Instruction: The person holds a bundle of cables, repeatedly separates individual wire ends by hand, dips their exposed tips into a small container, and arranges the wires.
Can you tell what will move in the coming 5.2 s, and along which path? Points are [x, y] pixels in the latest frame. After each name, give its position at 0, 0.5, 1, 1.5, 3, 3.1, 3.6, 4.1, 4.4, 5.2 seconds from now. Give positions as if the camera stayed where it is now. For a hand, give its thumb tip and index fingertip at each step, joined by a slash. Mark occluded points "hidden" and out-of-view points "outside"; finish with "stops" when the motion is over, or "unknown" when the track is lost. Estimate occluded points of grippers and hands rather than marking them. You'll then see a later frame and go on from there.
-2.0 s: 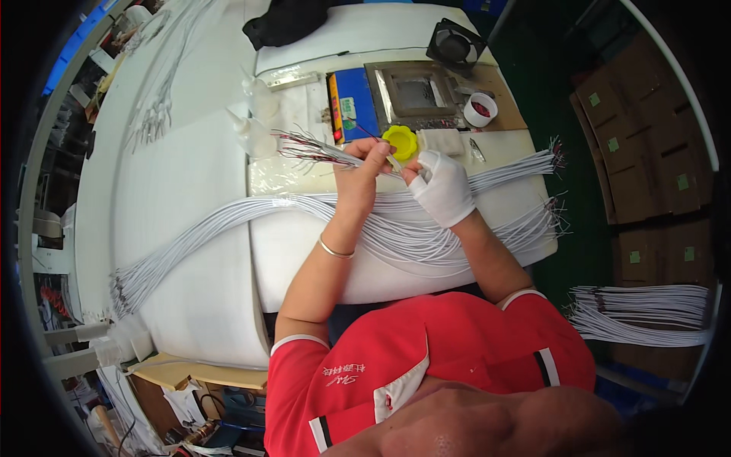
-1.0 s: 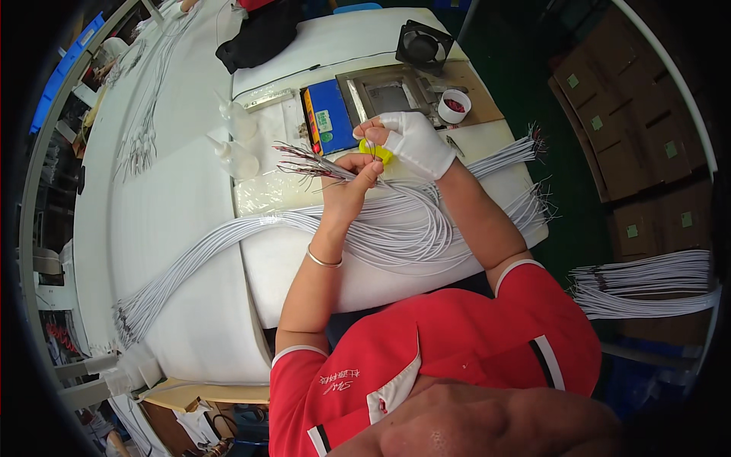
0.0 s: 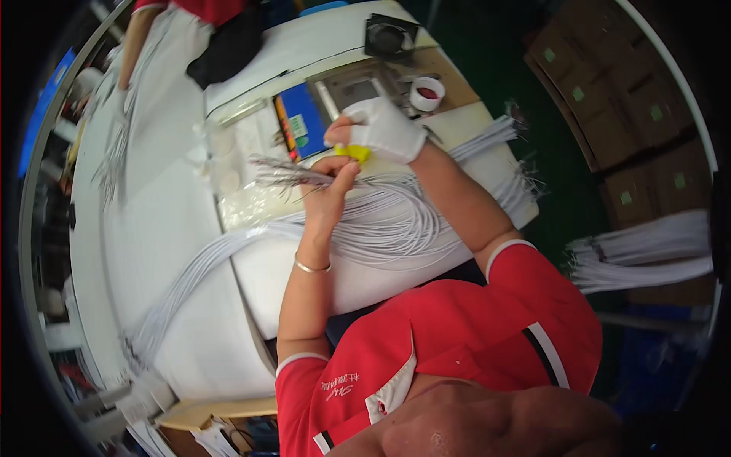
bundle of white cables: [311, 177] [309, 181] [300, 173] [294, 176] [296, 174] [295, 174] [290, 179] [299, 178] [305, 180] [310, 180]
single white cable: [340, 135] [330, 135] [352, 177] [336, 151] [409, 134] [409, 134] [417, 124] hidden hidden hidden
single white cable: hidden hidden hidden hidden hidden hidden [333, 166] [346, 168] [356, 175] [337, 146]
left hand: [353, 166]/[348, 163] [345, 162]/[341, 161] [330, 159]/[332, 162] [314, 154]/[323, 154] [313, 160]/[313, 158] [313, 159]/[313, 158] [306, 159]/[311, 155] [320, 159]/[327, 153] [339, 161]/[337, 159] [347, 162]/[346, 164]
right hand: [331, 137]/[331, 134] [314, 132]/[332, 132] [404, 51]/[403, 49] [345, 161]/[340, 157] [354, 76]/[354, 77] [353, 77]/[354, 77] [372, 67]/[371, 68] [534, 160]/[538, 149] [373, 147]/[368, 140] [336, 141]/[331, 140]

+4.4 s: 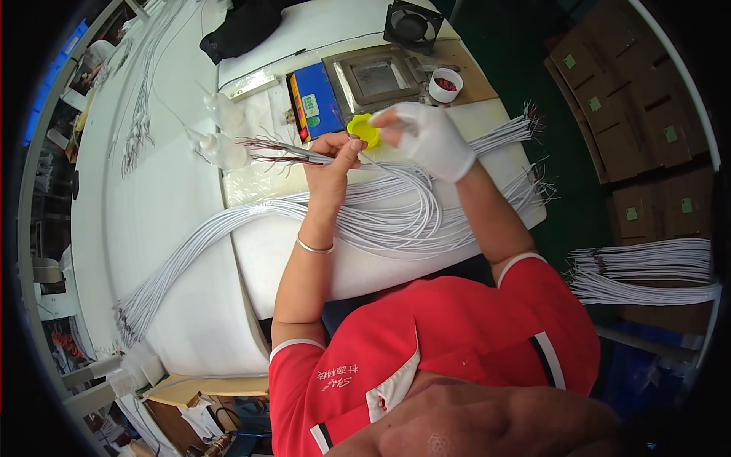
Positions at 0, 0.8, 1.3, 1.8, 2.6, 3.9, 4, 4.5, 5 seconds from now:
single white cable: [370, 159] [354, 127] [358, 123] [350, 122] [363, 160] [443, 138] [438, 125] [430, 121] [458, 141]
left hand: [355, 142]/[352, 140] [363, 144]/[361, 146] [370, 147]/[367, 149] [366, 148]/[364, 148] [342, 137]/[351, 137] [323, 137]/[334, 139] [327, 140]/[336, 134] [336, 138]/[337, 131] [331, 134]/[333, 133]
right hand: [392, 132]/[387, 124] [354, 121]/[349, 120] [343, 116]/[359, 120] [341, 114]/[348, 115] [432, 82]/[431, 70] [384, 78]/[382, 77] [385, 65]/[384, 63] [377, 64]/[378, 62] [459, 82]/[459, 77]

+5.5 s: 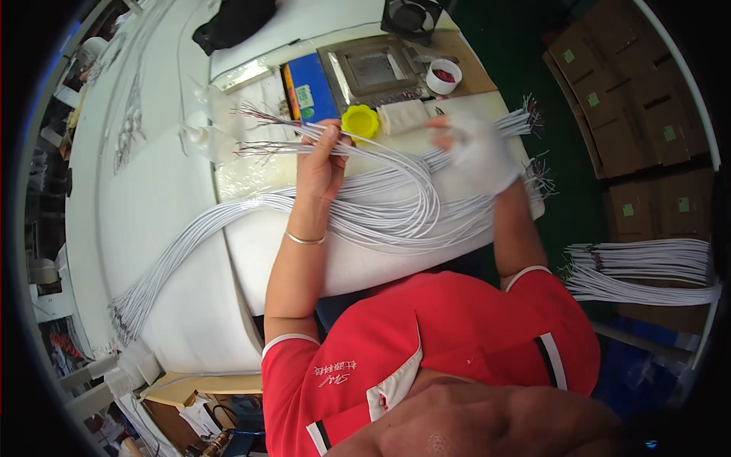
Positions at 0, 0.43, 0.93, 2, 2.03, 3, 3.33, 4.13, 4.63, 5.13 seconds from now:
bundle of white cables: [308, 141] [296, 150] [304, 146] [314, 151] [314, 150] [321, 152] [327, 155] [324, 153] [329, 156] [303, 146]
single white cable: hidden [364, 130] [359, 150] [358, 114] [358, 113] [352, 120] [365, 120] [357, 114] [381, 167] [353, 151]
left hand: [331, 129]/[335, 124] [325, 127]/[323, 111] [342, 130]/[338, 119] [355, 140]/[357, 142] [353, 139]/[356, 141] [365, 141]/[365, 145] [373, 144]/[370, 147] [369, 143]/[363, 145] [371, 150]/[365, 154] [340, 133]/[350, 133]
right hand: [443, 140]/[441, 126] [385, 142]/[387, 139] [372, 160]/[374, 156] [357, 132]/[357, 132] [357, 131]/[358, 132] [348, 110]/[345, 103] [348, 113]/[354, 109] [340, 104]/[361, 109] [401, 46]/[415, 56] [379, 131]/[368, 123]

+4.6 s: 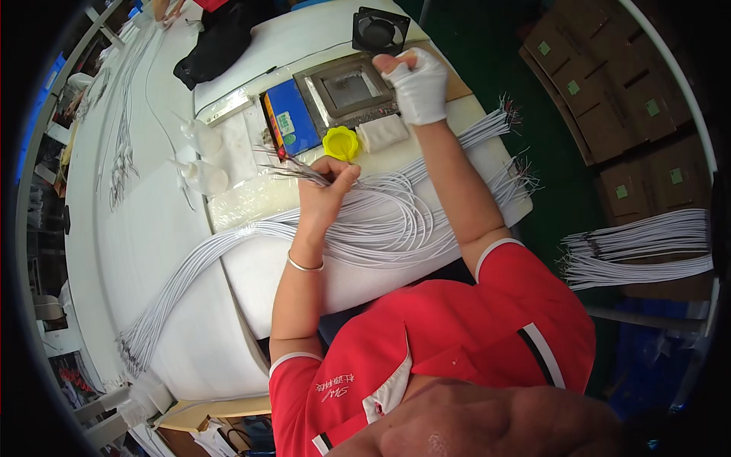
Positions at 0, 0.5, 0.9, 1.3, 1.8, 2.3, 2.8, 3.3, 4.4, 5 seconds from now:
bundle of white cables: [315, 177] [290, 169] [279, 173] [282, 174] [284, 170] [287, 159] [290, 166] [289, 159] [296, 170] [300, 170]
single white cable: [365, 183] [337, 170] [416, 134] [412, 151] [408, 132] [395, 130] [401, 129] [492, 191] hidden hidden
single white cable: hidden hidden hidden hidden hidden hidden hidden hidden [347, 171] [330, 129]
left hand: [355, 168]/[349, 172] [324, 154]/[333, 153] [294, 148]/[308, 150] [298, 149]/[311, 152] [299, 152]/[308, 147] [302, 154]/[305, 145] [304, 149]/[308, 147] [302, 145]/[307, 147] [328, 154]/[324, 143] [341, 159]/[338, 158]
right hand: [373, 65]/[387, 73] [360, 148]/[349, 142] [361, 88]/[362, 91] [350, 107]/[354, 110] [356, 74]/[358, 77] [347, 70]/[351, 70] [357, 69]/[361, 68] [519, 160]/[523, 145] [361, 181]/[362, 183] [340, 149]/[338, 139]

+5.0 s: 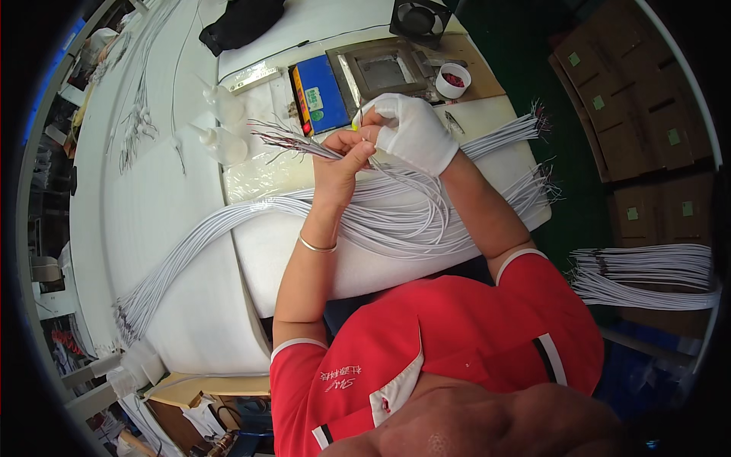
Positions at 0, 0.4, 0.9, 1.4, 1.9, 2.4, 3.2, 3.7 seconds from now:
bundle of white cables: [324, 151] [325, 154] [330, 157] [331, 158] [335, 155] [319, 149] [307, 151] [305, 152]
single white cable: [361, 112] [364, 119] [370, 117] [367, 113] [368, 113] [379, 163] [431, 137] [428, 142]
left hand: [369, 144]/[366, 143] [366, 142]/[365, 144] [376, 147]/[371, 146] [378, 148]/[373, 148] [382, 150]/[374, 150] [360, 137]/[359, 143] [329, 127]/[343, 130] [329, 129]/[342, 131]
right hand: [370, 133]/[369, 123] [369, 128]/[364, 128] [359, 116]/[361, 112] [363, 107]/[362, 107] [359, 93]/[374, 96] [437, 73]/[437, 67] [392, 83]/[392, 85] [384, 90]/[387, 93]

